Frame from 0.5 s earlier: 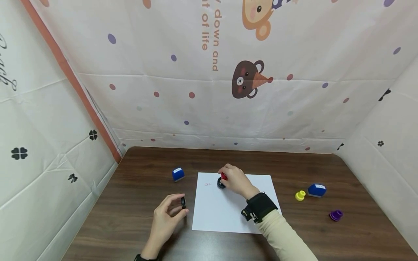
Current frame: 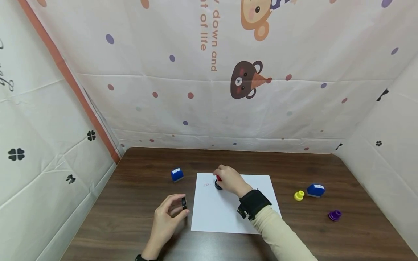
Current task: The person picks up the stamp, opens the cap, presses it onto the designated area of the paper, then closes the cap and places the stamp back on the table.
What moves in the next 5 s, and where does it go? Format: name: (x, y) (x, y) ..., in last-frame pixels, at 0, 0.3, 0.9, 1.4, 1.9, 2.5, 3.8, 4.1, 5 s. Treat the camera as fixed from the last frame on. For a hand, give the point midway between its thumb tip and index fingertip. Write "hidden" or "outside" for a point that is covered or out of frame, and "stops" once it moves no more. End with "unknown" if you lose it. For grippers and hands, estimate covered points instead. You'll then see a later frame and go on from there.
red-handled black stamp: (219, 182) (218, 182) (218, 182) (217, 183) (217, 182) (217, 182) (217, 182) (221, 177) (235, 188)
black stamp cap: (184, 203) (184, 204) (185, 203) (187, 204) (188, 204) (188, 203) (187, 203) (188, 203) (202, 201)
left hand: (187, 206) (187, 206) (188, 207) (190, 207) (191, 206) (191, 206) (191, 206) (191, 205) (206, 204)
right hand: (216, 180) (215, 181) (215, 180) (215, 181) (215, 181) (215, 181) (216, 180) (220, 176) (238, 187)

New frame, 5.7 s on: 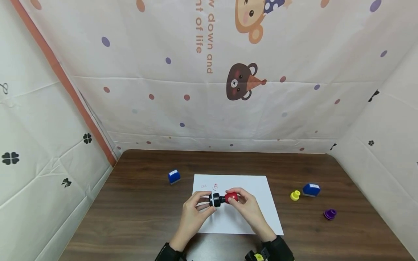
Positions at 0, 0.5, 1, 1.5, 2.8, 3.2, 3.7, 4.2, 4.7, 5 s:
red-handled black stamp: (225, 199) (224, 200) (224, 200) (223, 201) (222, 201) (222, 202) (222, 203) (214, 204) (187, 193) (168, 186)
black stamp cap: (211, 200) (211, 201) (212, 201) (211, 201) (211, 203) (213, 210) (214, 211) (208, 210) (187, 201) (176, 195)
right hand: (229, 197) (228, 199) (227, 199) (226, 199) (224, 198) (221, 197) (218, 199) (221, 198) (239, 196) (249, 196)

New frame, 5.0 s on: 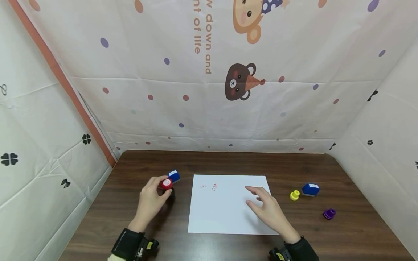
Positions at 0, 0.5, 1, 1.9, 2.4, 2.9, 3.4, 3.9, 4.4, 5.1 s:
red-handled black stamp: (167, 186) (155, 180) (154, 175) stops
black stamp cap: (175, 196) (158, 188) (158, 182) stops
purple stamp: (330, 213) (330, 213) (330, 213) (330, 213) (330, 213) (330, 213) (330, 213) (330, 213) (328, 211) (314, 194)
purple stamp cap: (328, 217) (328, 217) (328, 217) (328, 217) hidden hidden hidden hidden hidden (310, 194)
left hand: (169, 185) (155, 177) (155, 172) (153, 171) (157, 175) (164, 185) (168, 191) (171, 193) (172, 193) (178, 195)
right hand: (248, 197) (256, 200) (259, 205) (279, 205) (307, 203) (324, 206) (331, 210) (333, 213) (332, 214) (317, 196)

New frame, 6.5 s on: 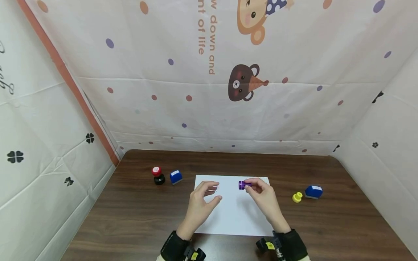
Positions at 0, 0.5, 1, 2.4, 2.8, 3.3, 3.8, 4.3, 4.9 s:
purple stamp: (246, 185) (234, 191) (229, 192) (228, 196) (247, 189) (244, 186) (238, 183) (233, 182) (232, 184)
purple stamp cap: (240, 186) (228, 191) (225, 193) (224, 197) (198, 189) (201, 191) stops
left hand: (222, 192) (229, 193) (229, 194) (224, 198) (201, 191) (203, 194) (204, 194) stops
right hand: (247, 186) (235, 191) (231, 193) (232, 196) (248, 192) (245, 189) (239, 185) (233, 184) (233, 185)

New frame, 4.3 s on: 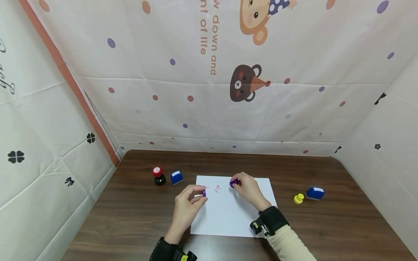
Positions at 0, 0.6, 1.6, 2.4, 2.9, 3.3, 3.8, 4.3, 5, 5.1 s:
purple stamp cap: (204, 193) (205, 193) (204, 193) (204, 193) (205, 193) (204, 193) (202, 192) (207, 193) (217, 191) (218, 192)
left hand: (207, 195) (208, 196) (207, 195) (208, 195) (209, 196) (207, 195) (205, 194) (210, 195) (221, 194) (222, 194)

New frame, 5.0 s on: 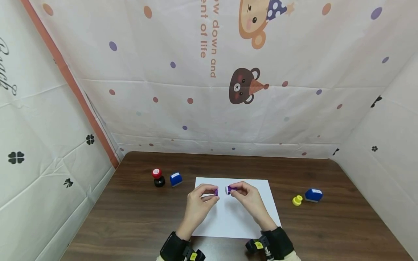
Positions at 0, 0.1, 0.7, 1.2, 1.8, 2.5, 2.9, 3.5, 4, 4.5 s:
purple stamp: (231, 190) (229, 191) (225, 193) (224, 194) (223, 194) (222, 194) (221, 196) (217, 195) (188, 189) (167, 189)
purple stamp cap: (216, 192) (218, 193) (220, 194) (219, 194) (219, 195) (218, 196) (217, 198) (212, 197) (185, 192) (164, 190)
left hand: (220, 195) (221, 195) (223, 196) (223, 196) (223, 196) (223, 198) (224, 199) (219, 198) (191, 191) (168, 191)
right hand: (232, 191) (230, 192) (226, 194) (225, 195) (224, 196) (223, 196) (223, 195) (224, 194) (242, 193) (252, 196)

